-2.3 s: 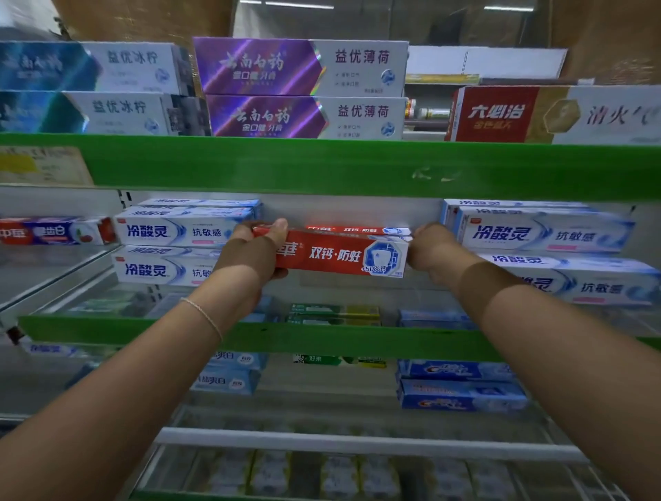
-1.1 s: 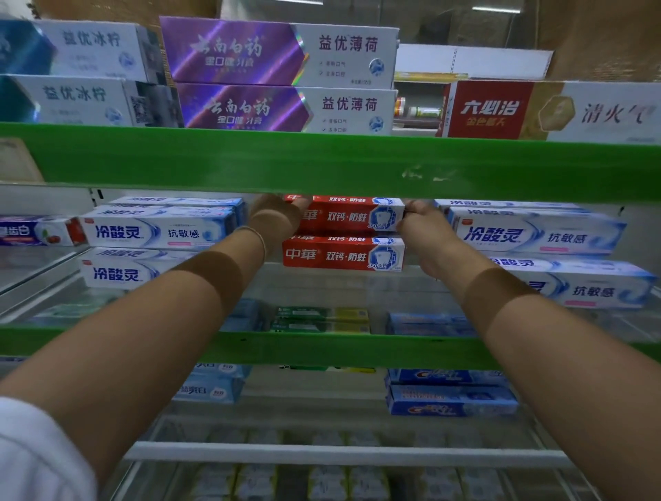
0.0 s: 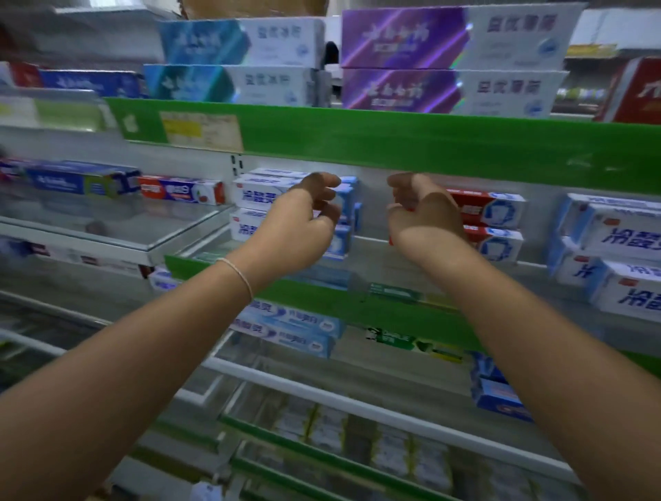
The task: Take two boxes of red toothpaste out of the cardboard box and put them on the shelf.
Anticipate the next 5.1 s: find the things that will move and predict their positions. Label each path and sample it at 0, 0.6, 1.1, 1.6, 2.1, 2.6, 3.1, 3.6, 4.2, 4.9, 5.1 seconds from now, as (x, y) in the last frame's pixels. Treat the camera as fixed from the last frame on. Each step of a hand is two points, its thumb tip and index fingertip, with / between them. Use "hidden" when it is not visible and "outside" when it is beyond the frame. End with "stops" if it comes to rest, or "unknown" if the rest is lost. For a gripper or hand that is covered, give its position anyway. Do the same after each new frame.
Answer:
left hand: (331, 204)/(340, 183) (18, 226)/(17, 209) outside outside outside outside outside outside outside outside outside
right hand: (392, 203)/(386, 180) (76, 200)/(99, 187) outside outside outside outside outside outside outside outside outside

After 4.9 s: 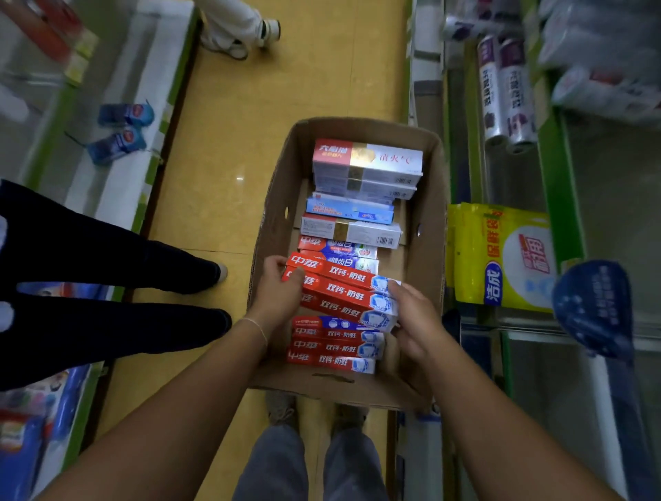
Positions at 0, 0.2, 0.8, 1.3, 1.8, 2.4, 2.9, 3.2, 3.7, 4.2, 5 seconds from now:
red toothpaste box: (341, 304) (350, 298) (397, 291) (556, 299) hidden hidden hidden hidden hidden hidden hidden
red toothpaste box: (339, 272) (351, 261) (417, 190) outside hidden hidden hidden hidden hidden hidden hidden
left hand: (303, 265)/(292, 261) (303, 252)/(295, 250) (324, 172)/(312, 210) unknown
right hand: (388, 284)/(382, 287) (406, 274)/(399, 277) (545, 185)/(492, 199) unknown

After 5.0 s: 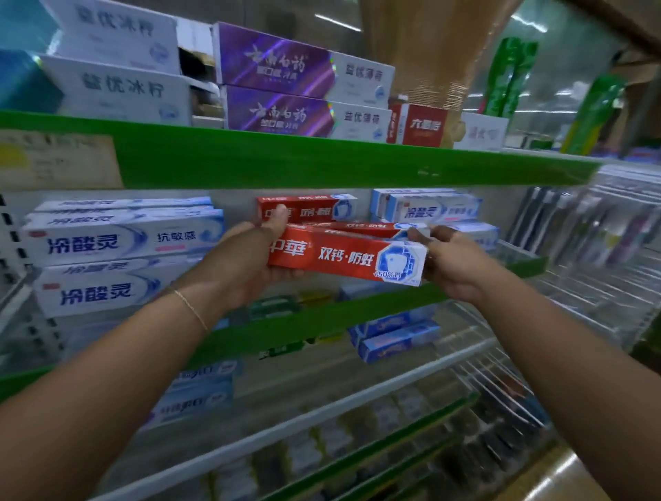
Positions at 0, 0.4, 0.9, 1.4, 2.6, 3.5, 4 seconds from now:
red toothpaste box: (346, 255) (350, 221) (340, 203) (351, 204) (351, 213) (323, 222) hidden
red toothpaste box: (367, 229) (361, 244) (322, 245) (325, 248) (325, 248) (325, 248) hidden
left hand: (287, 207)/(295, 227) (273, 193)/(278, 205) (265, 194)/(268, 192) (286, 189)/(279, 191) (264, 211)/(268, 211) outside unknown
right hand: (407, 233)/(408, 235) (366, 231)/(362, 226) (355, 230)/(361, 225) (367, 224)/(370, 205) (371, 231)/(367, 204) (113, 254)/(113, 231) unknown

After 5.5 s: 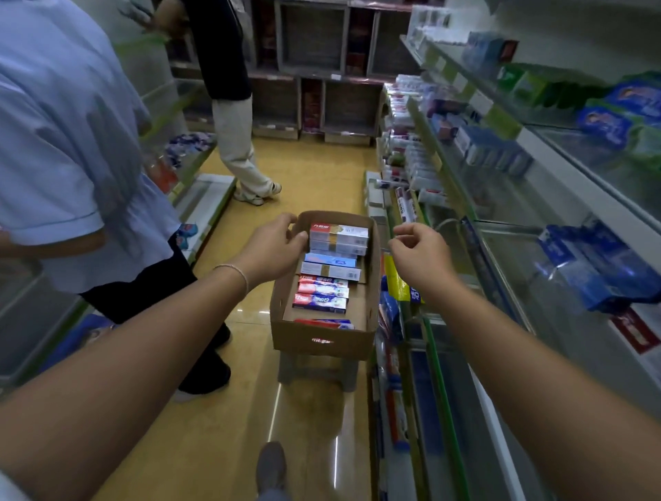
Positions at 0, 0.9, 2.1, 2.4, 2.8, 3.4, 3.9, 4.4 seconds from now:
red toothpaste box: (323, 323) (323, 323) (320, 305) (316, 278) (313, 272) (320, 274) (321, 271) (329, 238)
red toothpaste box: hidden (320, 342) (320, 342) (320, 342) (313, 342) (309, 341) (310, 334) (323, 277)
left hand: (307, 229)/(296, 213) (315, 254)/(311, 249) (312, 294)/(307, 295) (306, 272)/(299, 271) (302, 268)/(295, 267) (303, 267)/(298, 269) (305, 265)/(299, 267) (307, 233)/(305, 235)
right hand: (393, 238)/(393, 228) (369, 257)/(370, 253) (346, 307)/(346, 312) (351, 310)/(347, 313) (328, 339)/(335, 335) (322, 340)/(327, 342) (322, 330)/(328, 330) (345, 273)/(341, 272)

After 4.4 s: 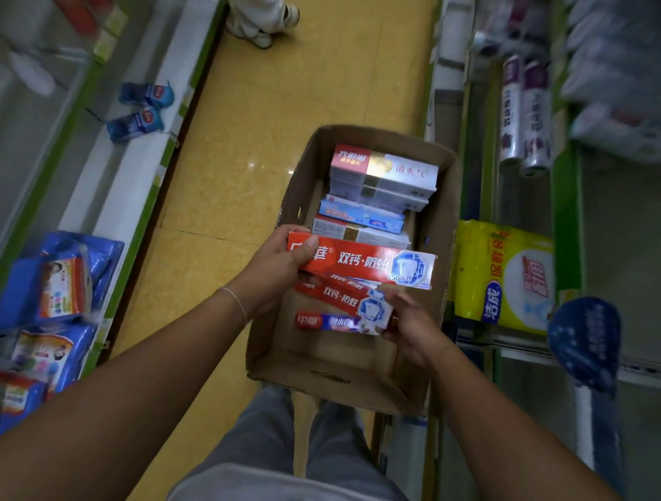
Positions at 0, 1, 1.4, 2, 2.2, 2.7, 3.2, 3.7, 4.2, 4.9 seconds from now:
red toothpaste box: (362, 260) (429, 207) (493, 295) hidden hidden hidden hidden hidden hidden hidden
red toothpaste box: (343, 296) (522, 112) outside hidden hidden hidden hidden hidden hidden hidden
left hand: (316, 236)/(312, 233) (367, 130)/(360, 124) (426, 175)/(431, 169) unknown
right hand: (384, 295)/(376, 295) (638, 124)/(590, 140) outside unknown

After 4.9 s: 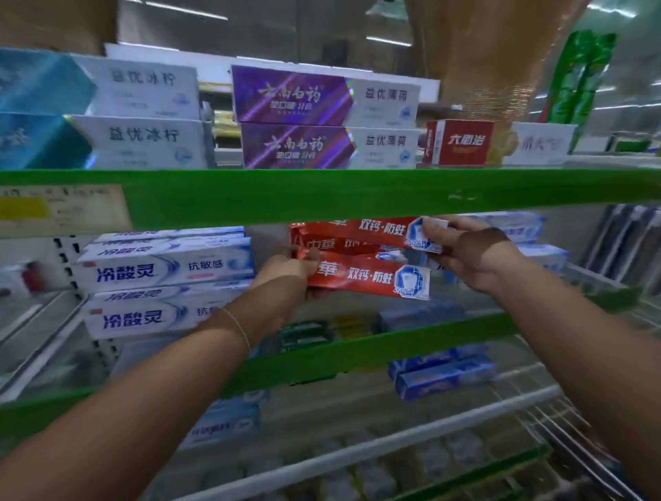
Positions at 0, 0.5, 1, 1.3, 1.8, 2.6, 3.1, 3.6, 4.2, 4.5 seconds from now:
red toothpaste box: (362, 275) (388, 274) (391, 281) (393, 282) (387, 284) (360, 299) hidden hidden hidden hidden
red toothpaste box: (374, 229) (370, 236) (370, 246) (372, 248) (370, 248) (347, 259) hidden hidden hidden hidden
left hand: (320, 256)/(317, 254) (329, 257)/(323, 254) (327, 277)/(319, 265) (330, 288)/(316, 267) (333, 287)/(315, 268) (121, 322)/(109, 299) unknown
right hand: (421, 224)/(421, 222) (404, 227)/(408, 224) (401, 233)/(410, 225) (395, 240)/(411, 224) (386, 284)/(401, 216) (202, 304)/(205, 269) outside unknown

